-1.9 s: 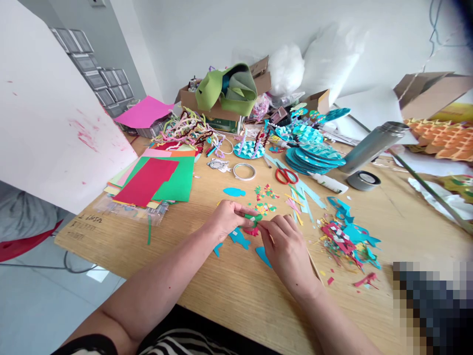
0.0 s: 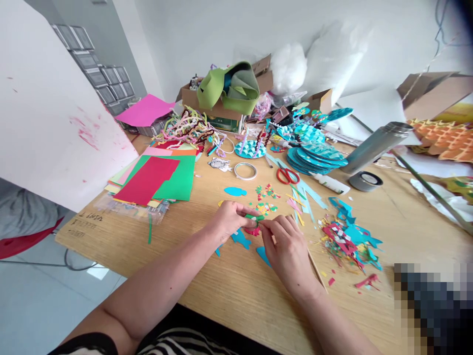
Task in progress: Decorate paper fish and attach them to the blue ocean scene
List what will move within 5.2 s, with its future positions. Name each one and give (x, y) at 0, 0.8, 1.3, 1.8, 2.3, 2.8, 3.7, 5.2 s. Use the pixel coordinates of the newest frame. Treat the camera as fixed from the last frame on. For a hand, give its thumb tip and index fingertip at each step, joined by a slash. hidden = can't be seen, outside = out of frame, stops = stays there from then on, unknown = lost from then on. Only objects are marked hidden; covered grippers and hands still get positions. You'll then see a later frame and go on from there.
left hand: (261, 226)/(262, 215) (264, 224)/(263, 214) (264, 224)/(262, 214) (264, 225)/(262, 215) (264, 226)/(262, 216) (265, 226)/(263, 216) (255, 222)/(262, 210) (254, 211)/(259, 204)
right hand: (262, 226)/(259, 231) (263, 226)/(259, 230) (264, 226)/(259, 229) (264, 226)/(260, 230) (265, 226)/(261, 232) (263, 226)/(261, 231) (265, 225)/(262, 228) (281, 219)/(279, 224)

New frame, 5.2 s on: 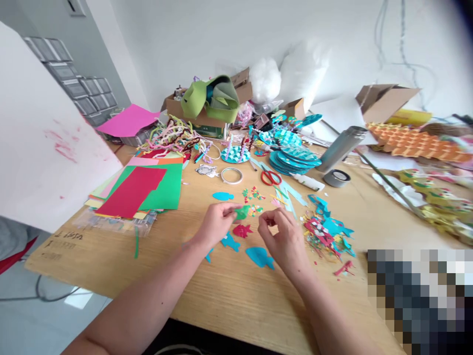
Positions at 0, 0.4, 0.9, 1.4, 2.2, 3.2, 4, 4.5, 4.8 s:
green paper fish: (242, 212) (215, 204) (201, 207) (200, 210) (196, 208) stops
blue paper fish: (230, 242) (230, 242) (230, 242) (230, 242) (227, 241) (243, 213) (247, 216) stops
left hand: (240, 214)/(245, 206) (212, 200)/(214, 192) (197, 203)/(203, 200) (192, 202)/(198, 198) (222, 240)/(222, 231) (247, 217)/(237, 211) (252, 220)/(244, 213) stops
right hand: (265, 219)/(264, 223) (321, 220)/(321, 225) (325, 226)/(325, 233) (334, 219)/(331, 223) (317, 205)/(317, 208) (254, 225)/(251, 219) (251, 226)/(247, 230) stops

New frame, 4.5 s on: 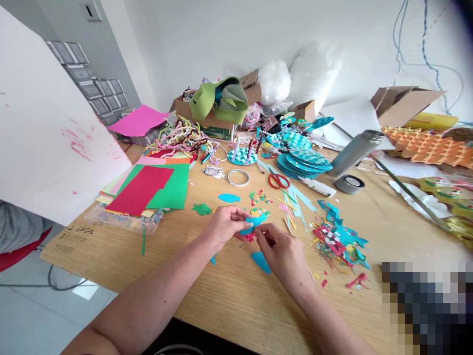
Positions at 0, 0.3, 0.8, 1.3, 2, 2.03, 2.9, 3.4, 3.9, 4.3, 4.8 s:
left hand: (259, 226)/(250, 218) (258, 226)/(252, 215) (257, 226)/(258, 219) (255, 226)/(257, 220) (258, 226)/(255, 219) (258, 226)/(255, 219) (258, 226)/(254, 219) (259, 227)/(256, 217) (258, 226)/(257, 215) stops
right hand: (258, 232)/(255, 236) (259, 232)/(255, 237) (258, 231)/(257, 236) (258, 232)/(257, 237) (258, 230)/(257, 235) (258, 230)/(257, 235) (258, 231)/(256, 234) (259, 229)/(256, 232) (266, 227)/(264, 217) (266, 227)/(257, 223) (263, 230)/(254, 225)

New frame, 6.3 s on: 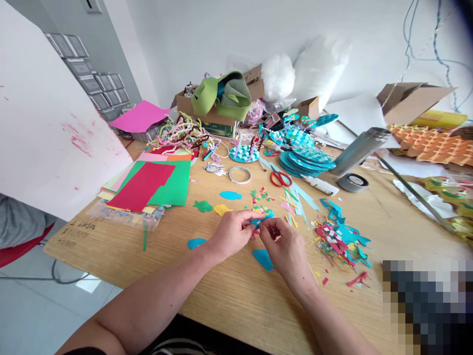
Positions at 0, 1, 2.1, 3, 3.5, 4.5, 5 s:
blue paper fish: (262, 218) (260, 216) (236, 227) (232, 230) stops
left hand: (254, 226)/(266, 217) (252, 223)/(260, 212) (227, 215)/(233, 216) (228, 232)/(235, 219) (226, 229)/(239, 220) (229, 230)/(240, 216) (228, 229)/(239, 217)
right hand: (262, 226)/(261, 232) (274, 223)/(273, 228) (341, 231)/(339, 237) (340, 222)/(341, 230) (335, 220)/(337, 228) (243, 230)/(252, 210) (242, 229)/(252, 210)

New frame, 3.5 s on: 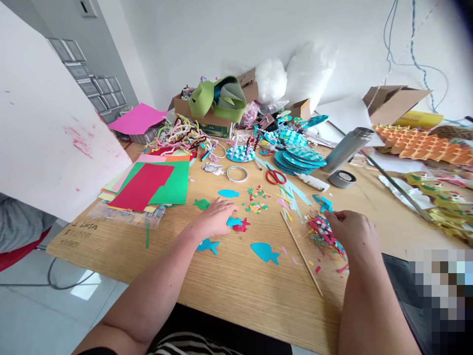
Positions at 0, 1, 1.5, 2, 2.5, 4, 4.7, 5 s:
left hand: (225, 225)/(237, 217) (228, 226)/(238, 212) (227, 225)/(237, 213) (228, 226)/(238, 213) (228, 225)/(238, 213) (218, 226)/(229, 218) (203, 230)/(210, 225) (195, 247)/(199, 237)
right hand: (326, 213)/(328, 221) (242, 225)/(249, 207) (240, 225)/(249, 207) (241, 225)/(249, 204) (242, 224)/(250, 205) (247, 220)/(251, 207) (273, 212)/(265, 200) (275, 213)/(278, 198)

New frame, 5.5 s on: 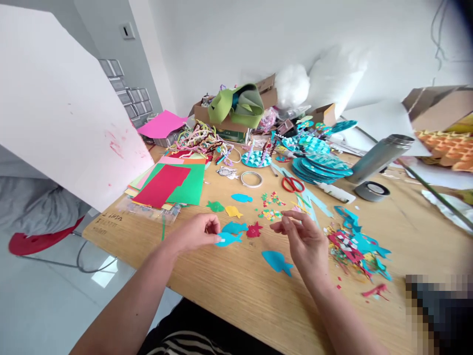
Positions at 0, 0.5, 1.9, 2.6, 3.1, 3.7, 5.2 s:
blue paper fish: (228, 239) (269, 212) (265, 216) stops
left hand: (223, 240)/(218, 234) (269, 214)/(259, 206) (270, 219)/(262, 214) (269, 219)/(269, 205) (269, 219)/(270, 214) stops
right hand: (284, 219)/(281, 215) (274, 226)/(269, 224) (272, 229)/(267, 229) stops

